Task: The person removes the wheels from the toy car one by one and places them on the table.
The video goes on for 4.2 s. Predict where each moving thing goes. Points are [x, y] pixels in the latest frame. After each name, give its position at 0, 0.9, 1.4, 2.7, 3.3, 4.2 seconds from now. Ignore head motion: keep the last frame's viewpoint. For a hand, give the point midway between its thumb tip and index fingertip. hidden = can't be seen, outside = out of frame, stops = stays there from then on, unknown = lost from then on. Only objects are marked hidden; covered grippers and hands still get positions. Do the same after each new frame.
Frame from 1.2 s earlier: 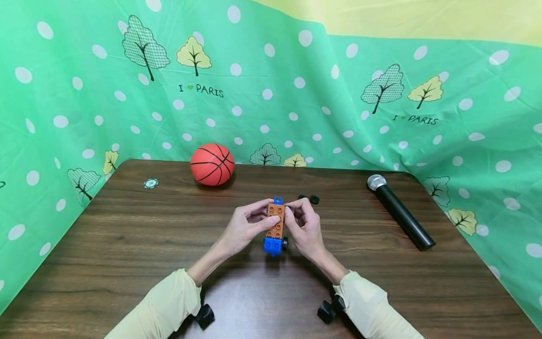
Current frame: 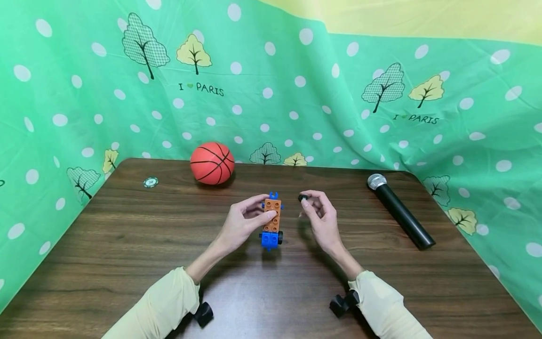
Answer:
orange and blue toy car: [272, 221] [270, 220] [270, 221] [270, 220] [266, 215] [271, 208]
small black toy wheel: [303, 198] [325, 198] stops
right hand: [311, 198] [334, 197] [337, 197] [332, 198] [331, 191] [285, 220]

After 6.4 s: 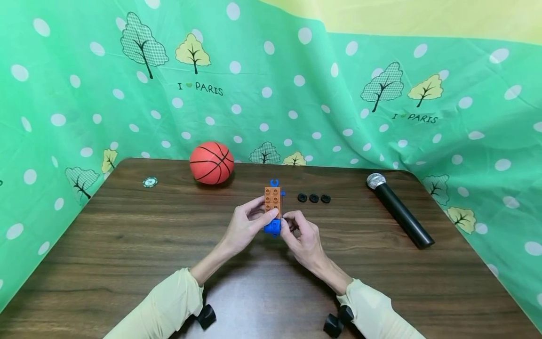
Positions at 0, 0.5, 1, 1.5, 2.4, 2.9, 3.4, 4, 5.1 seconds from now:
small black toy wheel: [284, 225] [284, 226] [283, 219] [285, 223] [284, 223] [287, 226] [288, 224] [308, 210] [340, 201]
right hand: [290, 222] [291, 224] [290, 218] [291, 221] [291, 221] [293, 223] [293, 222] [314, 210] [349, 201]

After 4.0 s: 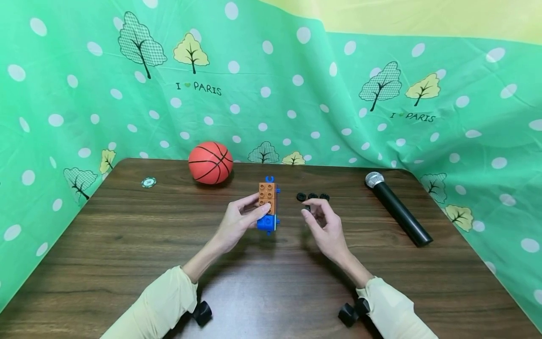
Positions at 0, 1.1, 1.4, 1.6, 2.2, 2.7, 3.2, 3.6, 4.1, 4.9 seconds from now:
orange and blue toy car: [268, 205] [267, 205] [265, 205] [266, 206] [267, 207] [264, 209] [267, 209] [265, 209] [274, 216] [274, 224]
small black toy wheel: [307, 209] [338, 200] stops
left hand: [276, 200] [275, 201] [274, 201] [275, 202] [276, 203] [273, 206] [275, 205] [273, 204] [281, 212] [281, 221]
right hand: [313, 209] [347, 200] [348, 198] [347, 199] [346, 199] [345, 198] [347, 197] [342, 194] [311, 204] [298, 227]

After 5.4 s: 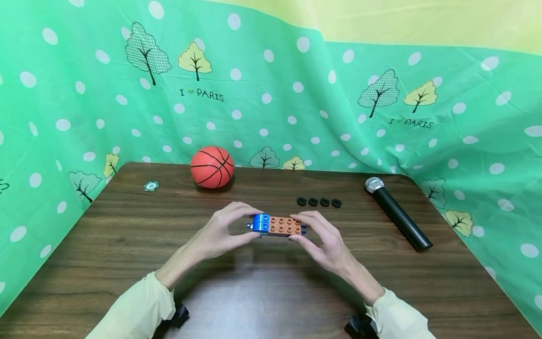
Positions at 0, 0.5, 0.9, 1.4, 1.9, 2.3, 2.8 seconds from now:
orange and blue toy car: [277, 225] [275, 225] [269, 220] [263, 215] stops
left hand: [268, 227] [264, 227] [261, 221] [256, 215] stops
right hand: [301, 229] [298, 228] [291, 223] [284, 216] [281, 212] stops

